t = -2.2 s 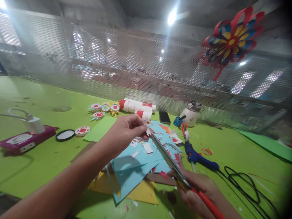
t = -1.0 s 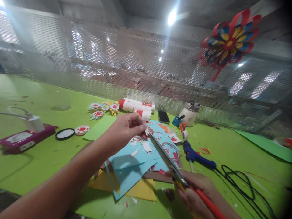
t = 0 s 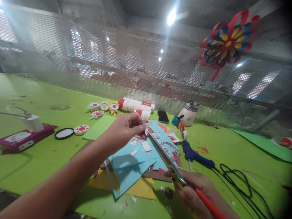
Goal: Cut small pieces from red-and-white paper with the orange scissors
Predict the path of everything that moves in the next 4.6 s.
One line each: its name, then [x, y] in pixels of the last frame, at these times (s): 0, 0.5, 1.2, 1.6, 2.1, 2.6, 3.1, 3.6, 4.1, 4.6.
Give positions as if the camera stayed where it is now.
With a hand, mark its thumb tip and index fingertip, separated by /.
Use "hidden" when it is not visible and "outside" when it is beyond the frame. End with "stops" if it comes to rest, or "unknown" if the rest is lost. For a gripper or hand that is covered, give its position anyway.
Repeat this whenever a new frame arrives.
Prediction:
orange-handled scissors: [177, 175] [177, 175] [174, 184] [177, 174] [176, 175] [177, 175] [176, 175] [177, 175] [177, 175] [177, 171]
small red-and-white paper piece: [146, 131] [147, 130] [142, 124] [143, 124] [145, 126] [145, 128] [146, 128] [146, 129] [146, 129] [144, 124]
left hand: [150, 128]/[144, 130] [149, 128]/[143, 129] [144, 120]/[139, 124] [146, 122]/[142, 125] [147, 125]/[143, 126] [149, 125]/[143, 127] [148, 125]/[143, 127] [148, 126]/[143, 128] [148, 126]/[143, 128] [147, 121]/[140, 124]
right hand: [182, 188]/[162, 179] [183, 188]/[162, 175] [174, 196]/[157, 185] [178, 189]/[163, 176] [178, 189]/[162, 175] [180, 189]/[162, 179] [181, 189]/[166, 183] [176, 190]/[164, 181] [174, 189]/[163, 179] [176, 186]/[166, 182]

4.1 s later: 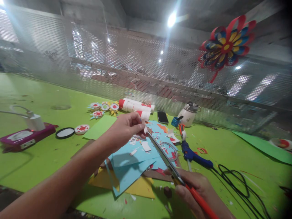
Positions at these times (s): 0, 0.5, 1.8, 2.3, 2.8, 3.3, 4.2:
orange-handled scissors: [176, 174] [175, 170] [175, 173] [174, 172] [176, 167] [174, 168] [174, 170]
small red-and-white paper piece: [146, 129] [143, 124] [147, 125] [147, 125] [144, 122] [149, 126] [151, 129]
left hand: [148, 126]/[143, 128] [147, 121]/[140, 124] [149, 123]/[143, 125] [149, 123]/[144, 125] [146, 119]/[142, 122] [151, 123]/[147, 126] [152, 125]/[148, 129]
right hand: [173, 187]/[162, 178] [175, 183]/[165, 181] [172, 183]/[161, 169] [170, 184]/[162, 176] [174, 178]/[165, 179] [171, 179]/[163, 177] [173, 181]/[160, 174]

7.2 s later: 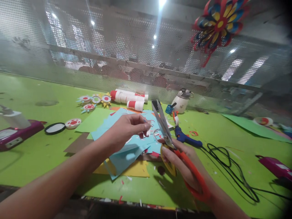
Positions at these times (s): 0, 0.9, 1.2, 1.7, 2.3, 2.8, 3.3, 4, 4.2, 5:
orange-handled scissors: [169, 142] [169, 141] [170, 139] [175, 134] [170, 134] [165, 149] [166, 151] [166, 152] stops
small red-and-white paper piece: [148, 130] [147, 127] [153, 134] [157, 136] [141, 119] [137, 113] [137, 113] [136, 115] stops
left hand: [152, 126]/[148, 130] [152, 120]/[145, 123] [156, 128]/[151, 130] [158, 136]/[154, 140] [145, 117]/[141, 122] [139, 109]/[135, 113] [139, 109]/[135, 113] [138, 111]/[135, 115] stops
right hand: [164, 150]/[161, 151] [164, 149]/[160, 145] [164, 145]/[161, 147] [168, 142]/[163, 135] [168, 142]/[162, 146] [167, 163]/[155, 154] [166, 166]/[154, 156] [167, 166]/[155, 158] stops

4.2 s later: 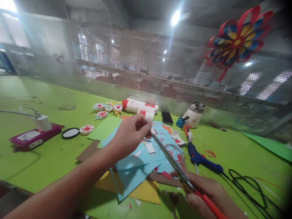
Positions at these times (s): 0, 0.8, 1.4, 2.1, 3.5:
left hand: [154, 126]/[150, 130] [153, 127]/[151, 131] [153, 126]/[151, 130] [153, 126]/[150, 130] [150, 121]/[147, 125]
right hand: [185, 198]/[168, 181] [184, 197]/[169, 184] [181, 197]/[175, 190] [183, 198]/[168, 181] [181, 193]/[169, 170]

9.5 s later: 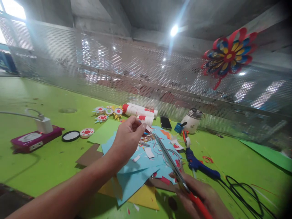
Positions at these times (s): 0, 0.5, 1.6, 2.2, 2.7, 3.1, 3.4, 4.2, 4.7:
orange-handled scissors: [180, 178] [179, 181] [187, 164] [182, 167] [178, 174] [180, 178] [181, 180] [182, 183] [184, 173]
small red-and-white paper piece: [148, 128] [151, 131] [155, 140] [156, 142] [151, 138] [148, 140] stops
left hand: [148, 124]/[145, 128] [151, 127]/[148, 131] [160, 137]/[155, 139] [158, 141]/[156, 138] [153, 141]/[151, 128] [150, 147]/[154, 132] [149, 149]/[155, 134] stops
right hand: [179, 191]/[174, 193] [179, 195]/[172, 180] [182, 175]/[176, 171] [178, 175]/[172, 169] [175, 184]/[169, 182] [180, 194]/[174, 193] [179, 193]/[175, 197] [178, 194]/[176, 196] [179, 182]/[172, 179]

